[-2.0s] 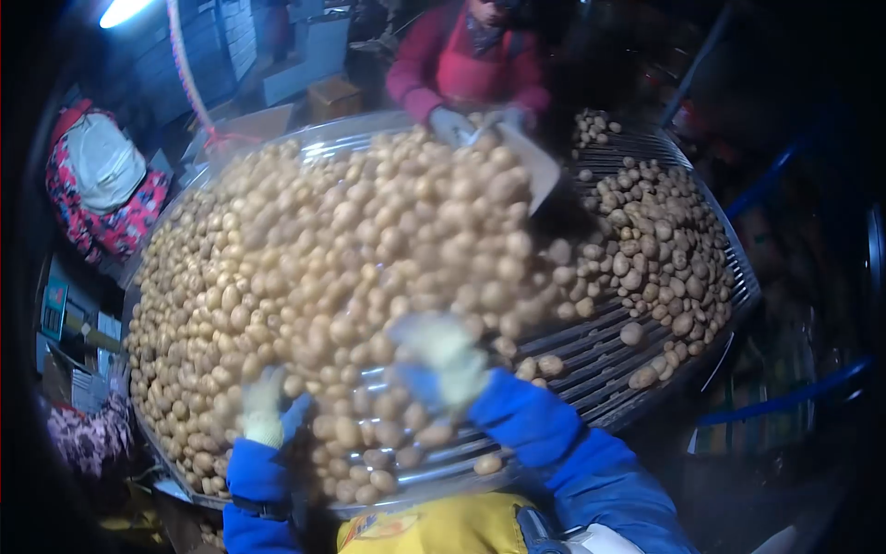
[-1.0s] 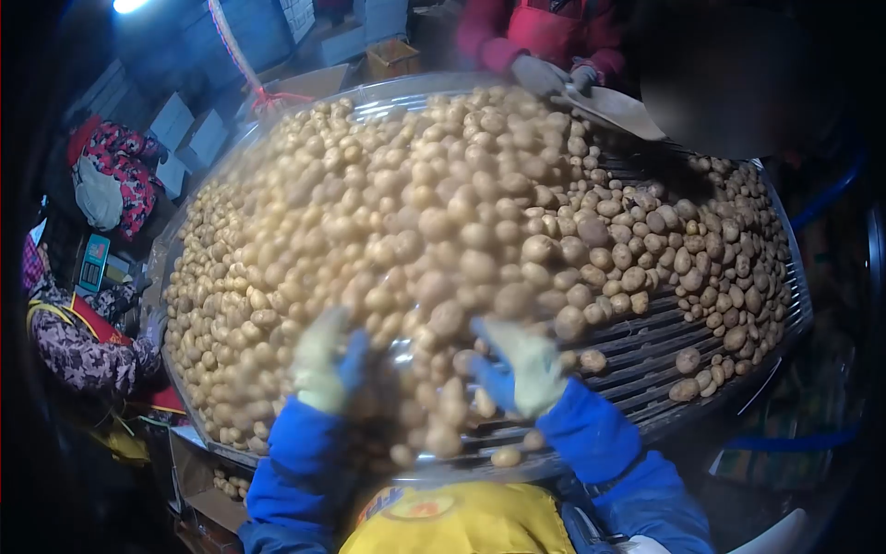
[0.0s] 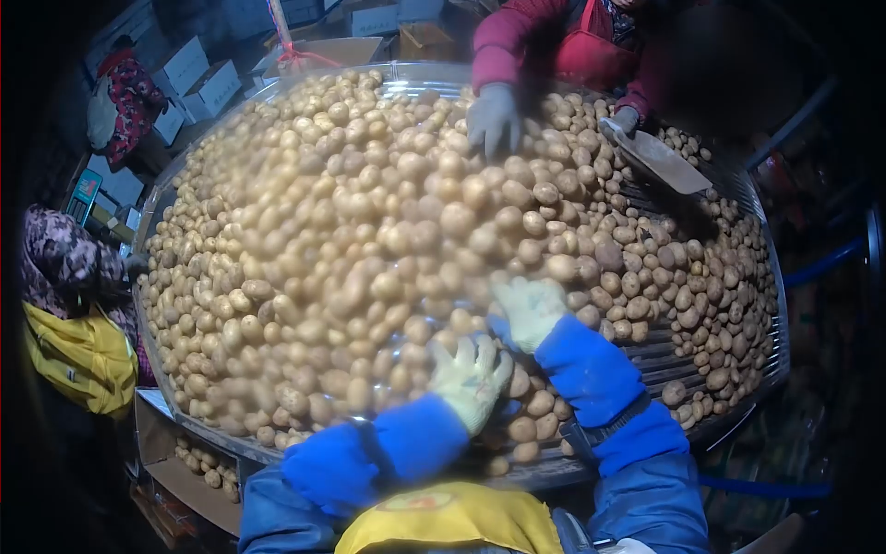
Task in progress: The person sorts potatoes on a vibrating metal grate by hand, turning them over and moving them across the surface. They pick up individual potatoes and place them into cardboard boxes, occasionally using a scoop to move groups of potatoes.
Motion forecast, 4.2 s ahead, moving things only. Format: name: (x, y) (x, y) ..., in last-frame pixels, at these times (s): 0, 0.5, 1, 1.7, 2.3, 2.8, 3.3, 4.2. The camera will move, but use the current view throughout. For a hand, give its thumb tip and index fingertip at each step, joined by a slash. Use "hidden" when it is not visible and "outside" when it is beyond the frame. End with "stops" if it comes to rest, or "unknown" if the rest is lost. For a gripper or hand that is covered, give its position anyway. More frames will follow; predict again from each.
handful of round potatoes: hidden hidden (461, 352) (356, 392) (334, 340) (326, 304) (320, 271) (226, 491)
handful of brown blemished potatoes: hidden hidden hidden hidden hidden (477, 313) (464, 328) (254, 479)
left hand: (497, 381)/(501, 356) (510, 387)/(526, 361) (473, 364)/(481, 344) (312, 362)/(364, 342) (292, 298)/(338, 286) (390, 213)/(379, 194) (277, 240)/(334, 226) (211, 488)/(212, 461)
right hand: (496, 317)/(498, 288) (536, 253)/(523, 241) (446, 234)/(437, 208) (455, 250)/(447, 220) (431, 266)/(408, 227) (480, 339)/(469, 265) (456, 310)/(440, 265) (226, 449)/(224, 453)

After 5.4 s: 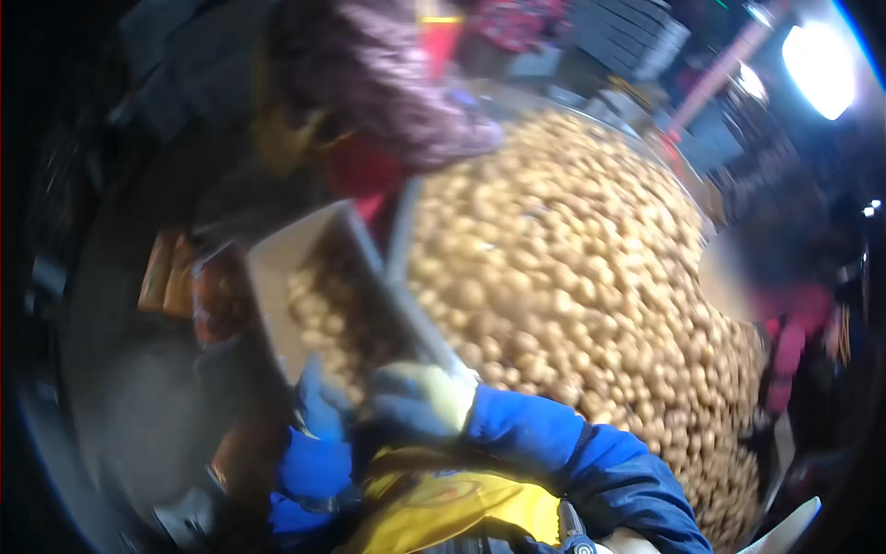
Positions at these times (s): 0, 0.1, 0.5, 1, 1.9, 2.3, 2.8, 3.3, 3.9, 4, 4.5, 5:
pair of round potatoes: hidden hidden hidden hidden hidden hidden (653, 419) (635, 410) (663, 414) (655, 413) (653, 413) (649, 407)
left hand: (316, 355)/(323, 396) (395, 360)/(391, 401) (636, 458)/(641, 448) (638, 434)/(635, 430) (643, 418)/(640, 415) (632, 428)/(624, 423) (655, 388)/(655, 404) (646, 375)/(647, 399) (679, 414)/(671, 392) (674, 398)/(662, 395) (666, 407)/(664, 392) (661, 410)/(658, 384)
right hand: (383, 406)/(374, 378) (462, 419)/(451, 388) (669, 470)/(682, 456) (699, 418)/(713, 411) (684, 391)/(691, 375) (666, 390)/(670, 385) (694, 374)/(695, 365) (698, 371)/(708, 357) (691, 376)/(693, 367) (688, 370)/(700, 360) (697, 390)/(689, 381) (693, 346)/(696, 331)

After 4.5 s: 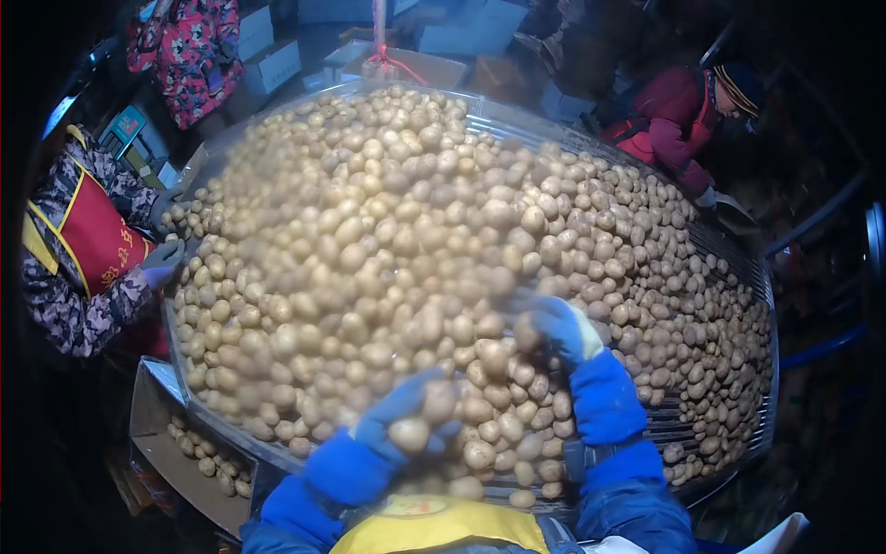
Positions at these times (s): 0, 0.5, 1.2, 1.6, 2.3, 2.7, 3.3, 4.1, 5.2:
pair of round potatoes: (424, 418) (419, 409) (388, 436) (400, 425) (373, 407) (341, 446) (339, 460) (148, 512) hidden
handful of tan potatoes: hidden hidden hidden (529, 272) (500, 230) (430, 303) (396, 362) (120, 480) hidden
left hand: (431, 407)/(441, 374) (432, 410)/(434, 364) (411, 448)/(402, 388) (403, 414)/(407, 378) (391, 412)/(378, 362) (323, 435)/(332, 395) (337, 455)/(325, 419) (130, 511)/(128, 494) (530, 499)/(555, 476)
right hand: (535, 314)/(521, 305) (511, 255)/(508, 233) (530, 292)/(525, 269) (523, 291)/(526, 254) (505, 210)/(489, 211) (419, 308)/(413, 288) (386, 381)/(360, 351) (143, 502)/(139, 482) (586, 476)/(607, 447)

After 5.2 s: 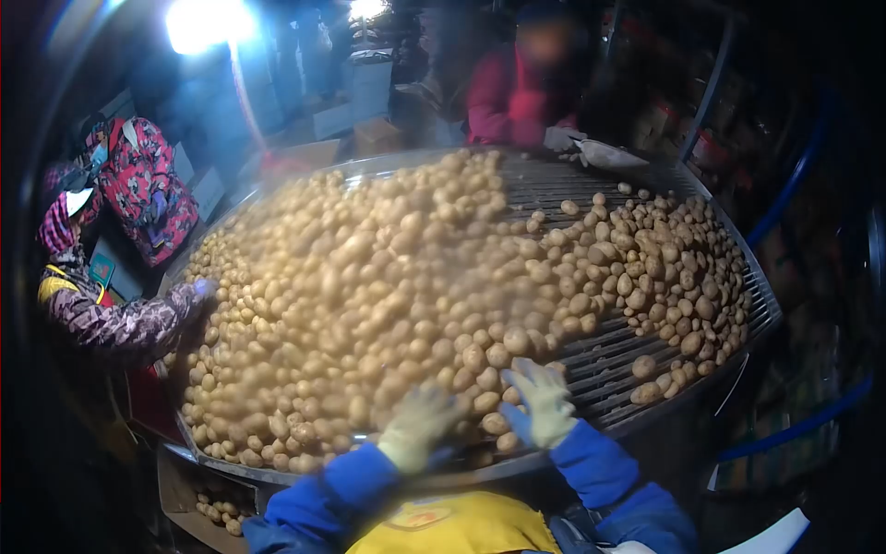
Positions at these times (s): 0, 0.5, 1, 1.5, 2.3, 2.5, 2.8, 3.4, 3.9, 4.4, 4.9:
handful of tiny potatoes: hidden hidden hidden hidden (388, 390) (387, 386) (388, 382) (361, 387) (401, 398) stops
left hand: (453, 442)/(464, 412) (457, 416)/(469, 400) (396, 375)/(396, 362) (376, 327)/(388, 322) (378, 353)/(373, 391) (377, 347)/(372, 389) (378, 347)/(375, 383) (338, 359)/(368, 359) (382, 360)/(414, 366) (420, 366)/(424, 356) (416, 366)/(427, 353)
right hand: (503, 407)/(506, 372) (507, 399)/(511, 370) (444, 300)/(433, 280) (406, 298)/(407, 278) (464, 348)/(477, 315) (458, 348)/(470, 317) (440, 340)/(447, 310) (445, 308)/(449, 285) (451, 400)/(442, 373) (554, 290)/(569, 270) (483, 365)/(487, 333)

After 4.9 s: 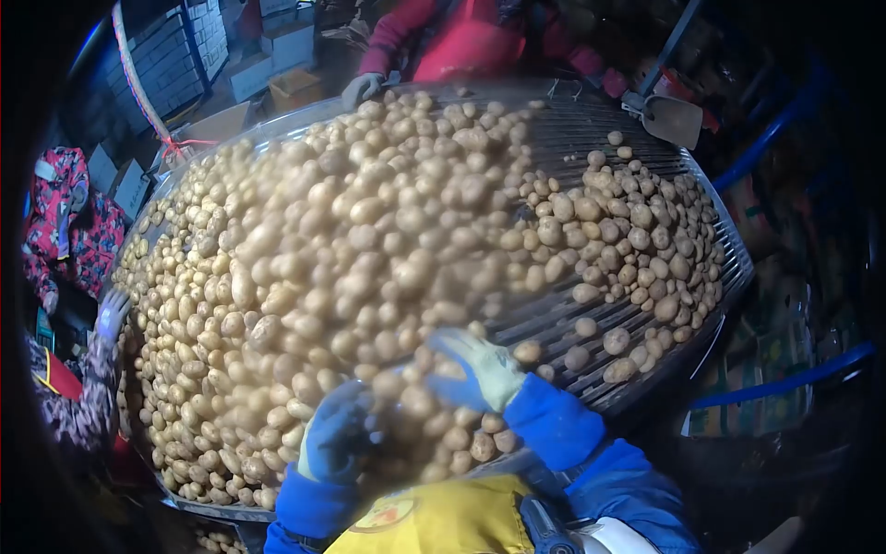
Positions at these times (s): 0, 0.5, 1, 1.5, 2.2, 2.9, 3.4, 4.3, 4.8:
handful of tiny potatoes: (347, 436) (350, 435) (353, 438) (360, 437) (362, 448) (380, 447) (381, 443) (371, 443) (343, 435)
left hand: (347, 406)/(359, 377) (325, 389)/(352, 405) (332, 385)/(343, 435) (345, 388)/(350, 425) (346, 392)/(374, 425) (377, 390)/(397, 427) (371, 391)/(398, 416) (356, 392)/(382, 418) (305, 395)/(342, 393)
right hand: (430, 379)/(431, 335) (496, 266)/(489, 242) (519, 331)/(515, 305) (573, 276)/(593, 253) (570, 333)/(588, 312) (520, 354)/(527, 334) (484, 349)/(499, 312) (616, 292)/(629, 285) (516, 296)/(532, 266)

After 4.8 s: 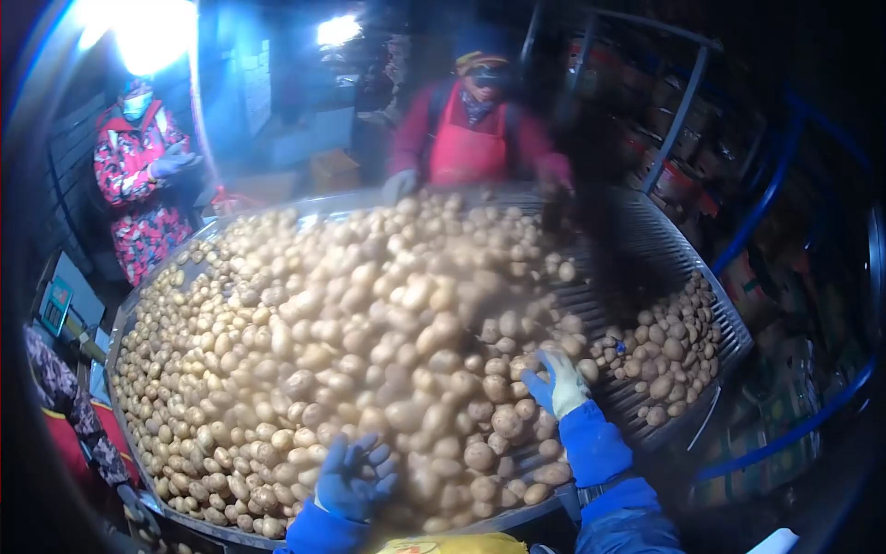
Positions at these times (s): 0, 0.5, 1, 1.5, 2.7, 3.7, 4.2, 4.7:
left hand: (336, 436)/(369, 439) (251, 549)/(253, 531) unknown
right hand: (523, 373)/(537, 351) (346, 476)/(322, 440) (352, 463)/(326, 428) (345, 481)/(327, 450) (478, 453)/(482, 431) (505, 462)/(504, 452) (475, 465)/(470, 444) (534, 446)/(536, 424)

